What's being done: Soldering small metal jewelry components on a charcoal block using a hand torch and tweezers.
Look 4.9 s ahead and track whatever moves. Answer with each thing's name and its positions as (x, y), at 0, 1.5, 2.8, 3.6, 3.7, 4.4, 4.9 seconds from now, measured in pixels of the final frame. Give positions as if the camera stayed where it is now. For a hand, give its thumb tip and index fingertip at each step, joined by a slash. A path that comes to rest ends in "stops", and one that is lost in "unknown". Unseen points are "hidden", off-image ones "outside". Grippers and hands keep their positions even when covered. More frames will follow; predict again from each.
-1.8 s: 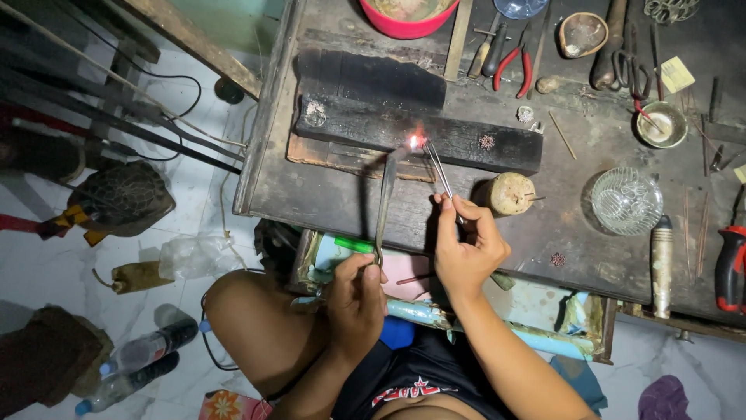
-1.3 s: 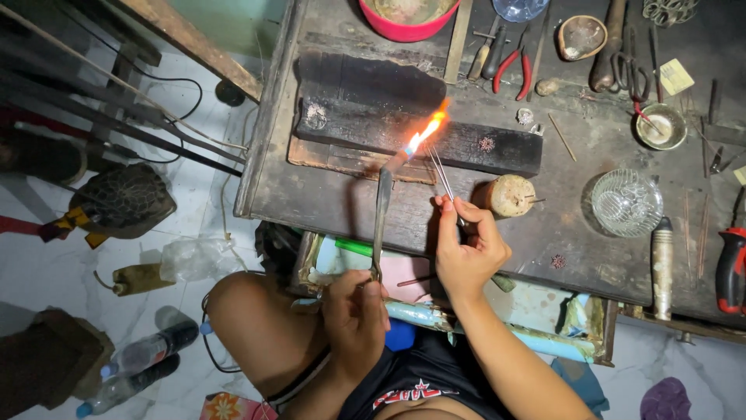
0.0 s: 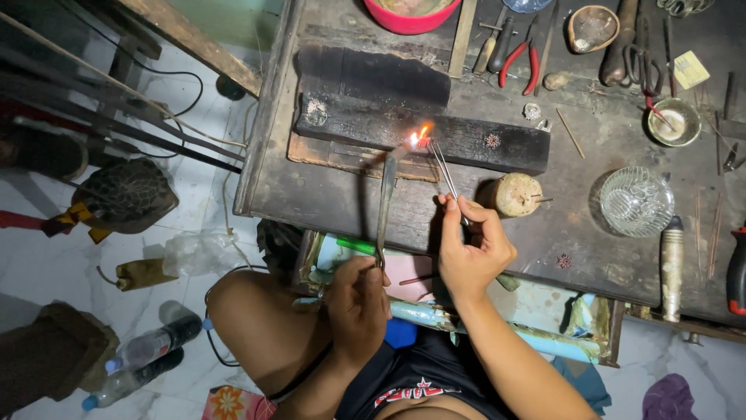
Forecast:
metal hand torch with hose: (384, 212) (387, 211) (384, 219) (58, 238) (97, 162) (244, 112) hidden
metal tweezers: (446, 177) (447, 177) (459, 233) (471, 259) (471, 258) (487, 279) (456, 352)
left hand: (374, 277)/(374, 264) (376, 275)/(376, 260) (373, 268)/(373, 252) (84, 248)/(35, 233) (105, 170)/(64, 155) (238, 120)/(239, 110) (375, 348)/(386, 322)
right hand: (456, 201)/(456, 207) (456, 201)/(457, 206) (468, 248)/(471, 256) (485, 287)/(491, 305) (483, 288)/(490, 309) (493, 311)/(503, 337) (464, 361)/(478, 384)

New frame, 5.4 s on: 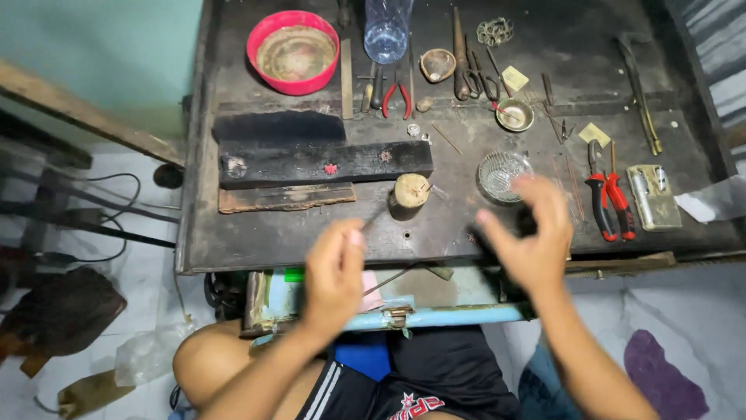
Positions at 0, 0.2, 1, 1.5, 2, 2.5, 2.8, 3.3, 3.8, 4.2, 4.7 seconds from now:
metal tweezers: (371, 222) (334, 209) (338, 257) (329, 245) (338, 249) (337, 251) (337, 250) (337, 249) (292, 232) (301, 229) (299, 231)
ribbed clear glass dish: (504, 176) (504, 176) (412, 253) (380, 244) (378, 244) (378, 244) (377, 244) (377, 243) (377, 241) (414, 255) (490, 189)
left hand: (357, 239)/(370, 236) (330, 220)/(336, 213) (332, 255)/(334, 257) (323, 244)/(326, 243) (331, 248)/(335, 249) (332, 248)/(337, 246) (332, 248)/(338, 245) (332, 248)/(337, 244) (293, 232)/(296, 234) (292, 233)/(294, 233) (287, 235)/(290, 236)
right hand: (481, 218)/(504, 197) (484, 202)/(528, 150) (397, 286)/(430, 218) (364, 268)/(398, 221) (362, 269)/(398, 225) (363, 268)/(396, 226) (363, 267)/(395, 227) (362, 266)/(393, 227) (364, 266)/(394, 225) (403, 283)/(434, 241) (474, 203)/(512, 176)

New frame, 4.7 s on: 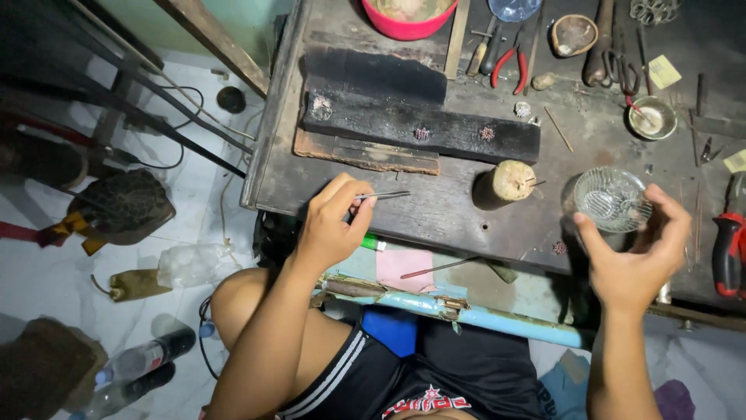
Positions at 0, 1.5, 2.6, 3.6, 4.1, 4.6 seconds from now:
metal tweezers: (381, 196) (402, 109) (395, 113) stops
ribbed clear glass dish: (612, 201) (606, 181) stops
left hand: (368, 197)/(370, 199) (373, 105)/(386, 110) (361, 108)/(375, 111) (369, 106)/(381, 108) (362, 111)/(377, 113) (368, 112)/(379, 114)
right hand: (584, 212)/(651, 194) (399, 325)/(409, 318) stops

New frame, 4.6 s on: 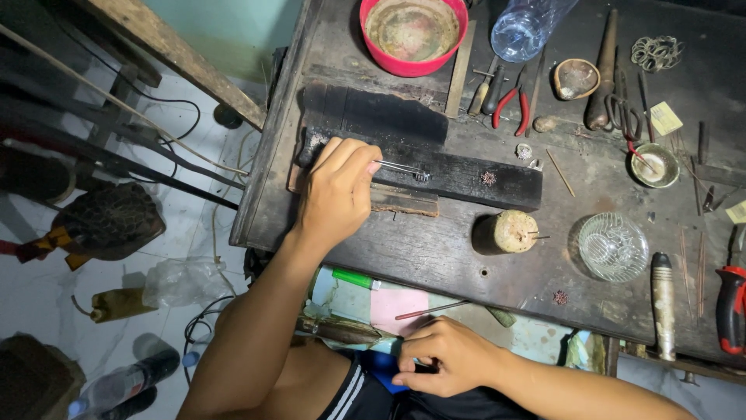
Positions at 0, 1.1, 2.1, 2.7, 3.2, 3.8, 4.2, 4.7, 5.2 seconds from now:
metal tweezers: (396, 166) (395, 160) (396, 160) (397, 161) (396, 160) (395, 162) (391, 160) (376, 239) (377, 242)
left hand: (366, 162)/(378, 164) (362, 155)/(374, 158) (363, 156)/(376, 159) (365, 157)/(374, 162) (363, 161)/(373, 163) (361, 160)/(372, 164) (361, 158)/(370, 161) (364, 242)/(367, 239) (360, 248)/(365, 246)

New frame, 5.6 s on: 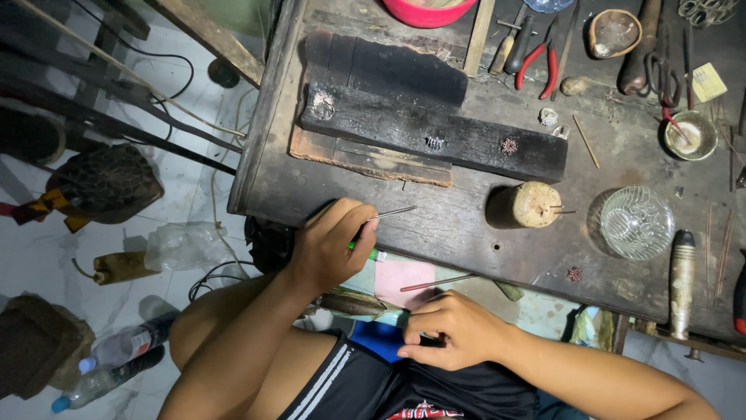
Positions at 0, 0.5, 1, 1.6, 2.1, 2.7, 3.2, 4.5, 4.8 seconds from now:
metal tweezers: (388, 213) (390, 209) (406, 141) stops
left hand: (369, 219)/(373, 218) (370, 213)/(375, 214) (386, 137)/(392, 144) stops

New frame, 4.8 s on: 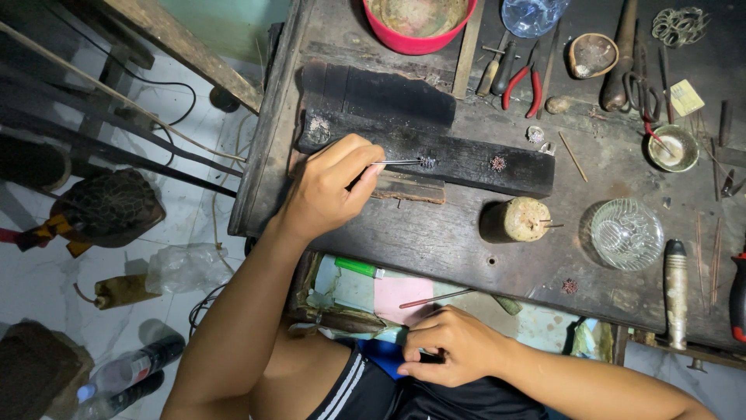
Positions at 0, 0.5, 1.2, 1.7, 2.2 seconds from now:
metal hand torch with hose: hidden hidden (236, 146) (31, 226) (223, 368)
metal tweezers: (396, 162) (424, 240) stops
left hand: (374, 160)/(380, 165) (409, 237)/(407, 246) (203, 106)/(211, 103) (95, 244)/(111, 238) (334, 407)/(342, 389)
right hand: (397, 371)/(413, 366) (395, 373)/(412, 368) (398, 386)/(413, 379) outside/(363, 418) (352, 400)/(354, 383)

